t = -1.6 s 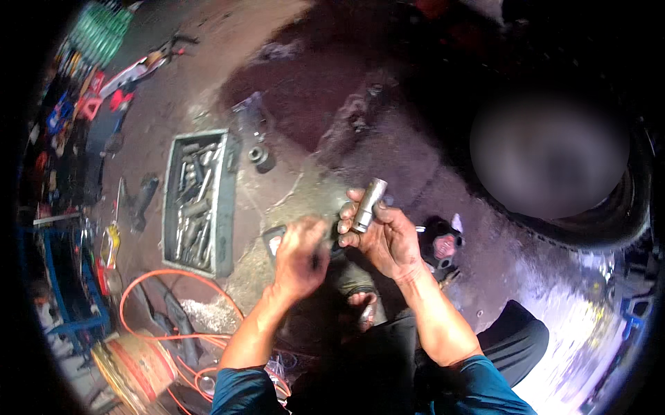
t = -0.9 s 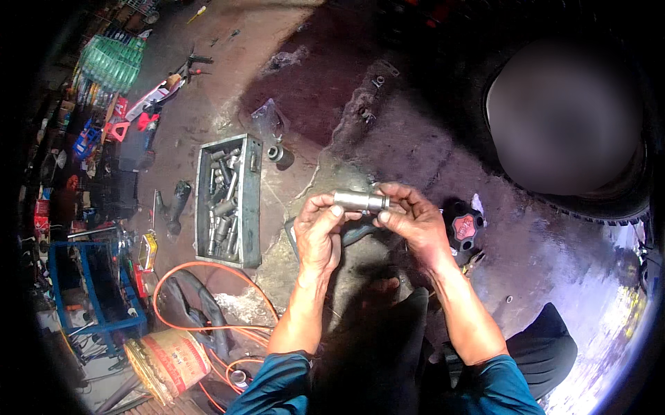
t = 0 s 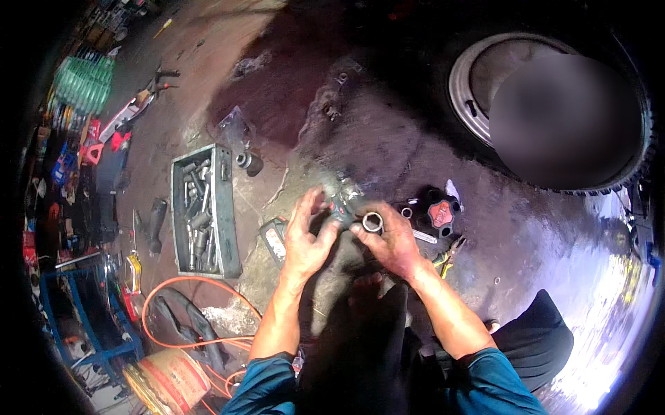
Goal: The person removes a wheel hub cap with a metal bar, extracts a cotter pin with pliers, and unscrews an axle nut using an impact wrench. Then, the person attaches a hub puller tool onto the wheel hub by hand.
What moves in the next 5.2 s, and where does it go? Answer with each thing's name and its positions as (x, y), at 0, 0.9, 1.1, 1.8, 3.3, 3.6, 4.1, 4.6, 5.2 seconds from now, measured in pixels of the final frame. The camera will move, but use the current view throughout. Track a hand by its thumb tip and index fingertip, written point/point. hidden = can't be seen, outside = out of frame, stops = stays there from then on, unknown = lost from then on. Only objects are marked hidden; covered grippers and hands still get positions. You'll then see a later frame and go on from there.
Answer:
deep steel socket: (372, 222) (438, 201) (444, 197) (471, 130) (433, 173) (386, 229) (472, 174) (539, 133) (536, 128)
cordless impact wrench: (327, 213) (368, 235) (385, 243) (434, 188) (407, 230) (367, 266) (452, 244) (536, 202) (529, 198)
left hand: (339, 227)/(329, 199) (378, 264)/(376, 245) (389, 270)/(390, 253) (451, 220)/(450, 201) (402, 244)/(401, 231) (359, 281)/(356, 271) (432, 250)/(436, 230) (491, 217)/(507, 163) (480, 214)/(494, 156)
right hand: (355, 233)/(361, 214) (456, 174)/(448, 182) (459, 172)/(451, 180) (491, 102)/(478, 110) (446, 148)/(438, 147) (393, 203)/(388, 204) (491, 162)/(470, 151) (549, 126)/(528, 114) (542, 127)/(521, 113)

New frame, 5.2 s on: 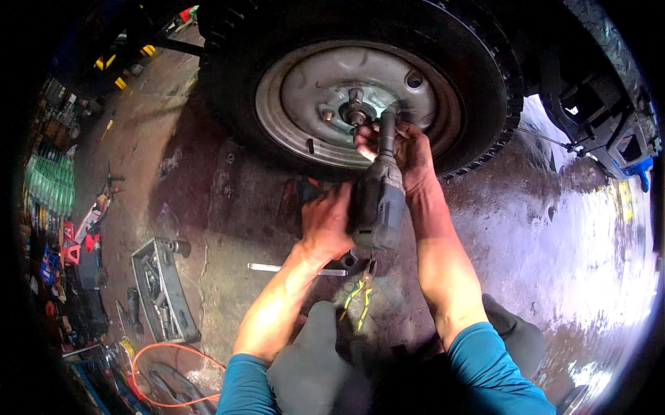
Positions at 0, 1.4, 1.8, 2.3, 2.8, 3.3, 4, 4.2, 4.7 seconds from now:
deep steel socket: (388, 131) (283, 280) (229, 236) (190, 215) hidden hidden hidden hidden hidden
cordless impact wrench: (374, 207) (260, 323) (233, 285) (215, 255) (224, 259) (222, 265) stops
coiled orange air hose: (177, 376) (177, 376) (177, 376) (177, 376) (177, 376) (177, 376) (177, 376) (177, 376) outside
black rubber inner tube: (175, 386) (175, 386) (175, 386) (175, 386) (175, 386) (175, 386) (175, 386) (175, 386) (198, 390)
left hand: (361, 237)/(347, 180) (243, 326)/(249, 303) (227, 296)/(218, 273) (228, 246)/(207, 243) (245, 272)/(230, 261) outside outside (285, 414)/outside (284, 402)/(278, 402)
right hand: (398, 125)/(371, 124) (292, 264)/(281, 270) (351, 193)/(346, 194) (373, 204)/(366, 202) (322, 203)/(322, 207) (380, 402)/(386, 402) (201, 408)/(217, 403) (200, 398)/(201, 387) (203, 398)/(198, 396)

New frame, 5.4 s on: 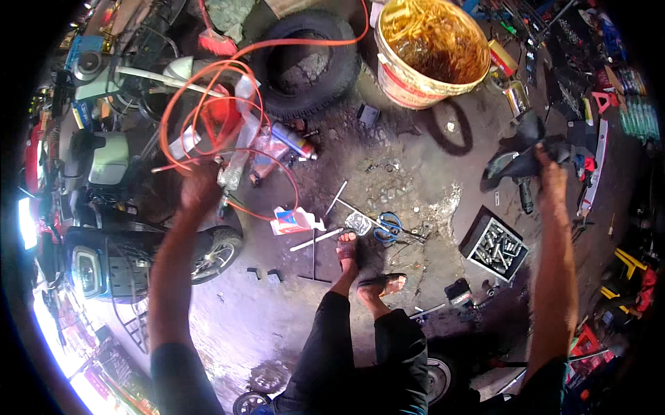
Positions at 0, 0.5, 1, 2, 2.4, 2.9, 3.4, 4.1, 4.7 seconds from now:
coiled orange air hose: (213, 119) (228, 148) stops
black rubber inner tube: (525, 154) (376, 149) (284, 62) stops
left hand: (223, 185)/(222, 167) (274, 336)/(267, 325) (286, 338)/(279, 327) (331, 216)/(319, 201) (514, 129)/(495, 113) (512, 91)/(494, 82) (543, 45)/(531, 42) (488, 46)/(484, 43) (501, 65)/(492, 60)
right hand: (542, 149)/(542, 147) (370, 115)/(376, 120) (401, 169)/(407, 166) (482, 330)/(476, 325) (571, 265)/(564, 266) (608, 228)/(600, 227) (581, 62)/(577, 63) (502, 18)/(501, 17) outside

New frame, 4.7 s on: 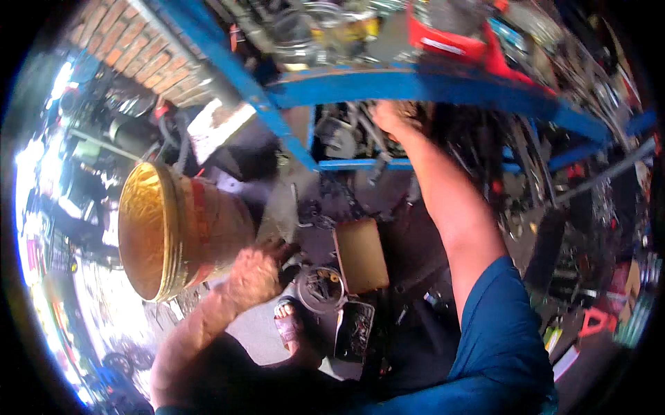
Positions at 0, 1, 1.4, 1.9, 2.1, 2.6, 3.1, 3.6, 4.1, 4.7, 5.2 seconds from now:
steel hub puller with bolts: hidden hidden (386, 264) hidden hidden hidden hidden hidden hidden (112, 399) (109, 396)
left hand: (292, 280)/(290, 263) (310, 315)/(317, 297) (292, 374)/(312, 341) unknown
right hand: (374, 103)/(382, 95) (462, 87)/(452, 81) (401, 262)/(369, 252) unknown

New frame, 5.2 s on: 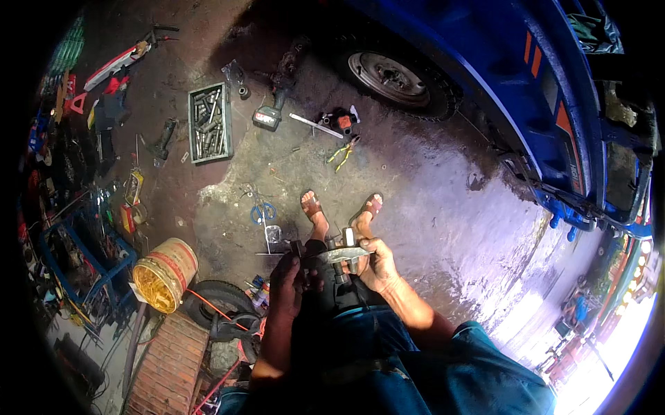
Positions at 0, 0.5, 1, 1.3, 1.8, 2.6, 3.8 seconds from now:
steel hub puller with bolts: (341, 255) (359, 211) (362, 204) (366, 200) (375, 146) (381, 89) (379, 85)
left hand: (294, 259)/(305, 255) (341, 206)/(342, 208) (343, 194)/(344, 195) (342, 186)/(343, 188) (357, 144)/(357, 149) (367, 80)/(364, 90) (365, 82)/(362, 80)
right hand: (369, 240)/(352, 238) (374, 203)/(369, 203) (375, 196)/(370, 198) (386, 194)/(375, 190) (396, 146)/(384, 146) (401, 96)/(396, 93) (397, 90)/(393, 88)

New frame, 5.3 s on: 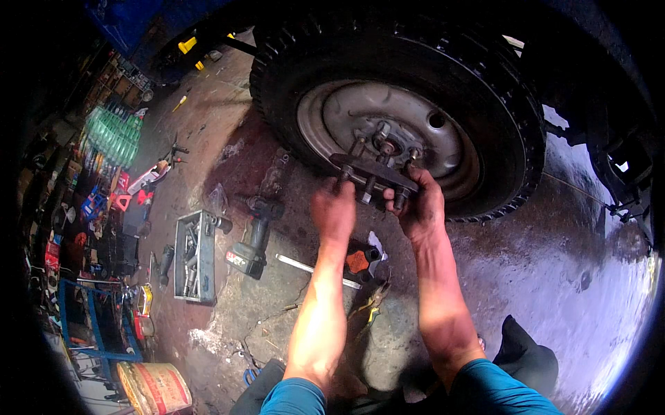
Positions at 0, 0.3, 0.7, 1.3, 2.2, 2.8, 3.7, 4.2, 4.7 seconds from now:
left hand: (347, 180)/(350, 186) (341, 182)/(351, 189) (347, 182)/(347, 181) (344, 182)/(350, 186) (344, 184)/(353, 184) (340, 178)/(347, 181) (348, 181)/(347, 184) (382, 210)/(371, 206) (406, 196)/(404, 198)

